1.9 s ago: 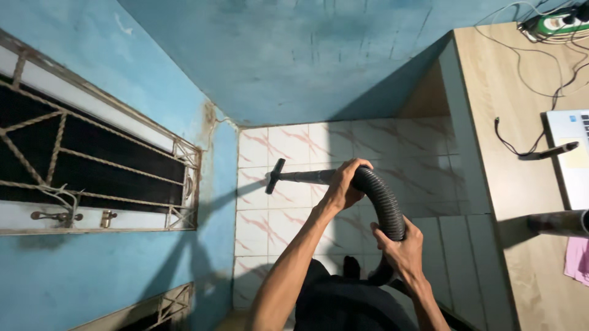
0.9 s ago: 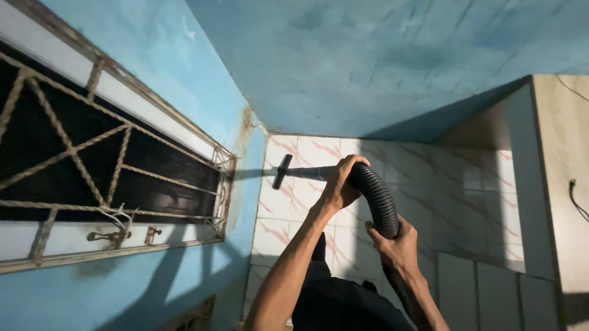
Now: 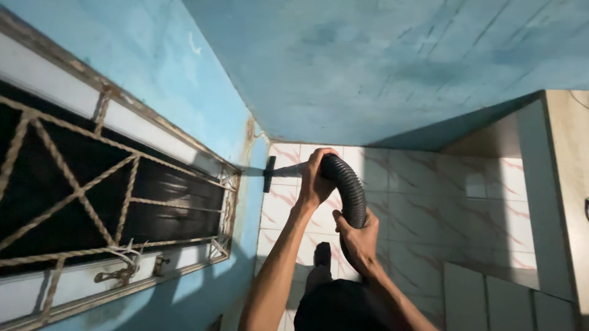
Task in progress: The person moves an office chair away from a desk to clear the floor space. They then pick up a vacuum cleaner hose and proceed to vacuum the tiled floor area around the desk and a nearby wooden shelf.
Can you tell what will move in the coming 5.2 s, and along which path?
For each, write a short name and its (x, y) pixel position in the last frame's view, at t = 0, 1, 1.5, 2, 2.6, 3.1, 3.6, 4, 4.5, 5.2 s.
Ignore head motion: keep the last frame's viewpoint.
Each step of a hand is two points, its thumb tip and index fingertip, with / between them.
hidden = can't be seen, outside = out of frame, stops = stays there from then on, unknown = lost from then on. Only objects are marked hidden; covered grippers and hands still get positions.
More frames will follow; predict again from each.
black vacuum hose with wand and floor nozzle: (333, 166) (430, 190) (388, 169) (372, 163) (372, 171) (431, 194) (419, 191) (375, 186) (404, 184) (429, 168)
left hand: (340, 171)/(334, 156) (426, 198)/(434, 178) (392, 173)/(390, 155) (373, 168)/(373, 148) (370, 177)/(374, 160) (428, 200)/(436, 180) (416, 198)/(422, 178) (376, 190)/(377, 172) (398, 185)/(407, 170) (420, 175)/(434, 156)
right hand: (336, 213)/(341, 217) (433, 242)/(440, 248) (398, 220)/(405, 225) (381, 212)/(388, 217) (383, 222)/(392, 224) (438, 244)/(445, 248) (424, 241)/(432, 248) (385, 235)/(394, 238) (411, 233)/(420, 238) (431, 218)/(438, 224)

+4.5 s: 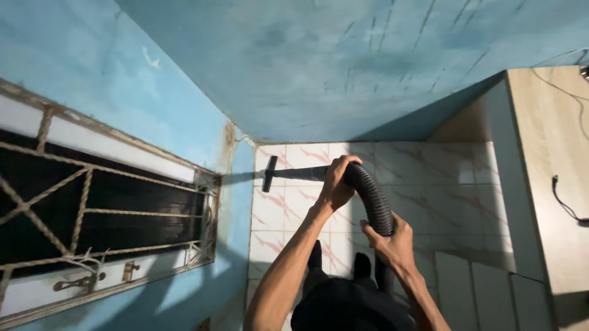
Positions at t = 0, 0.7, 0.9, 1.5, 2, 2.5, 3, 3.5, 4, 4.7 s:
black vacuum hose with wand and floor nozzle: (356, 175) (380, 158) (359, 145) (311, 131) (313, 141) (315, 146) (314, 140) (354, 146) (366, 149) (315, 144)
left hand: (353, 177)/(359, 161) (374, 165)/(383, 145) (359, 149)/(360, 130) (318, 136)/(311, 119) (317, 142)/(312, 125) (316, 146)/(312, 130) (314, 146)/(315, 130) (356, 153)/(357, 137) (367, 154)/(369, 139) (317, 148)/(318, 136)
right hand: (363, 222)/(373, 226) (383, 207)/(391, 212) (363, 191)/(370, 195) (313, 179)/(326, 186) (320, 188)/(330, 189) (323, 194)/(334, 197) (325, 187)/(338, 181) (360, 194)/(370, 200) (372, 198)/(381, 205) (325, 191)/(336, 189)

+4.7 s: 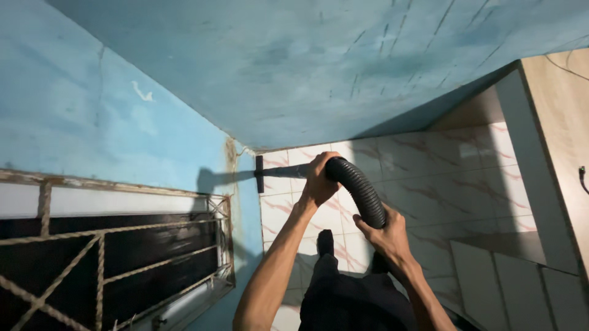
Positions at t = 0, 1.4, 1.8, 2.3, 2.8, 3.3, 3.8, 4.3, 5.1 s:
black vacuum hose with wand and floor nozzle: (339, 168) (396, 166) (365, 165) (341, 165) (366, 168) (399, 178) (379, 177) (341, 171) (358, 184)
left hand: (339, 171)/(340, 159) (398, 172)/(400, 155) (366, 171)/(366, 156) (342, 169)/(342, 154) (366, 174)/(367, 161) (402, 183)/(403, 169) (383, 184)/(382, 169) (343, 177)/(342, 162) (355, 186)/(356, 174)
right hand: (358, 220)/(366, 213) (411, 219)/(419, 220) (380, 216)/(389, 220) (357, 215)/(367, 215) (378, 221)/(387, 222) (413, 232)/(422, 234) (395, 230)/(405, 233) (357, 223)/(367, 226) (379, 232)/(390, 233)

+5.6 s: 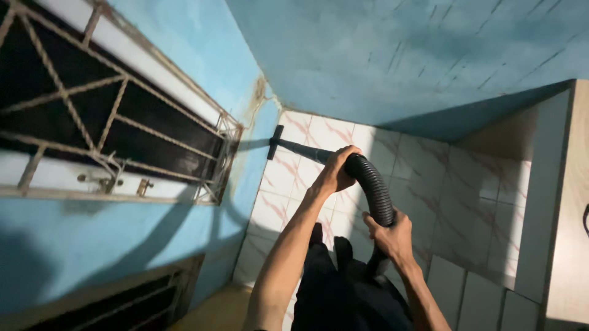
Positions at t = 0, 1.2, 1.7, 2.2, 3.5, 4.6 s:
black vacuum hose with wand and floor nozzle: (358, 165) (330, 302) outside outside outside (324, 229)
left hand: (355, 169)/(360, 154) (329, 298)/(331, 288) outside outside outside (326, 234)/(328, 220)
right hand: (366, 215)/(374, 221) outside outside outside outside (332, 285)/(342, 284)

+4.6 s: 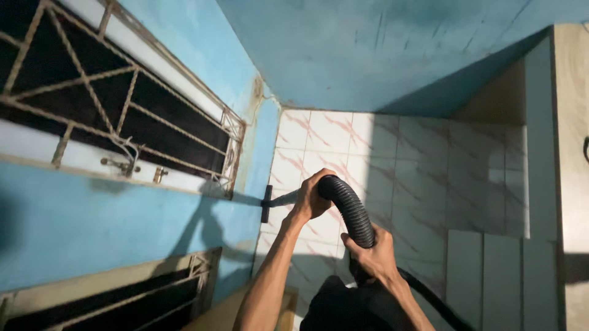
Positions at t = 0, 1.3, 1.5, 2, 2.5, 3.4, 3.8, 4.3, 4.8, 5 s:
black vacuum hose with wand and floor nozzle: (331, 187) (340, 63) (342, 54) (336, 41) (332, 46) (341, 136) (336, 177) (330, 236) (322, 297) (319, 313)
left hand: (334, 194)/(335, 178) (343, 77)/(343, 56) (347, 65)/(345, 46) (334, 52)/(337, 29) (333, 57)/(334, 37) (345, 143)/(345, 128) (337, 181)/(339, 169) (333, 239)/(334, 227) (326, 298)/(326, 285) (324, 312)/(324, 299)
right hand: (346, 237)/(355, 237) (338, 100)/(347, 107) (340, 93)/(347, 100) (332, 84)/(338, 89) (332, 88)/(337, 92) (351, 182)/(357, 188) (352, 225)/(358, 230) (351, 291)/(355, 286) outside outside

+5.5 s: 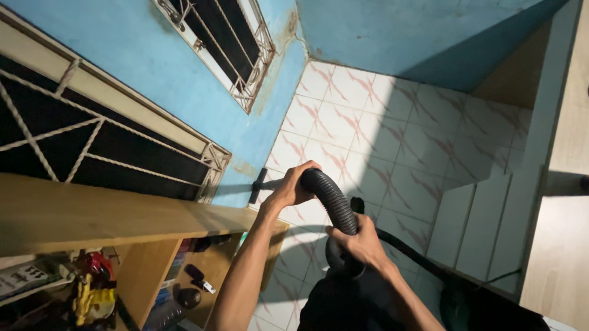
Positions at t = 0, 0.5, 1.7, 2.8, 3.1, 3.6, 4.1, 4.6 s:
black vacuum hose with wand and floor nozzle: (314, 180) (320, 169) (357, 65) outside outside outside outside outside
left hand: (317, 193)/(320, 173) (326, 183)/(327, 164) (360, 81)/(363, 60) (380, 1)/outside outside outside outside (414, 1)/outside
right hand: (330, 230)/(338, 232) (338, 219)/(343, 219) (368, 103)/(373, 113) (377, 20)/(379, 26) (379, 12)/(382, 17) (378, 0)/(381, 6) (385, 7)/(391, 14) (412, 20)/(416, 26)

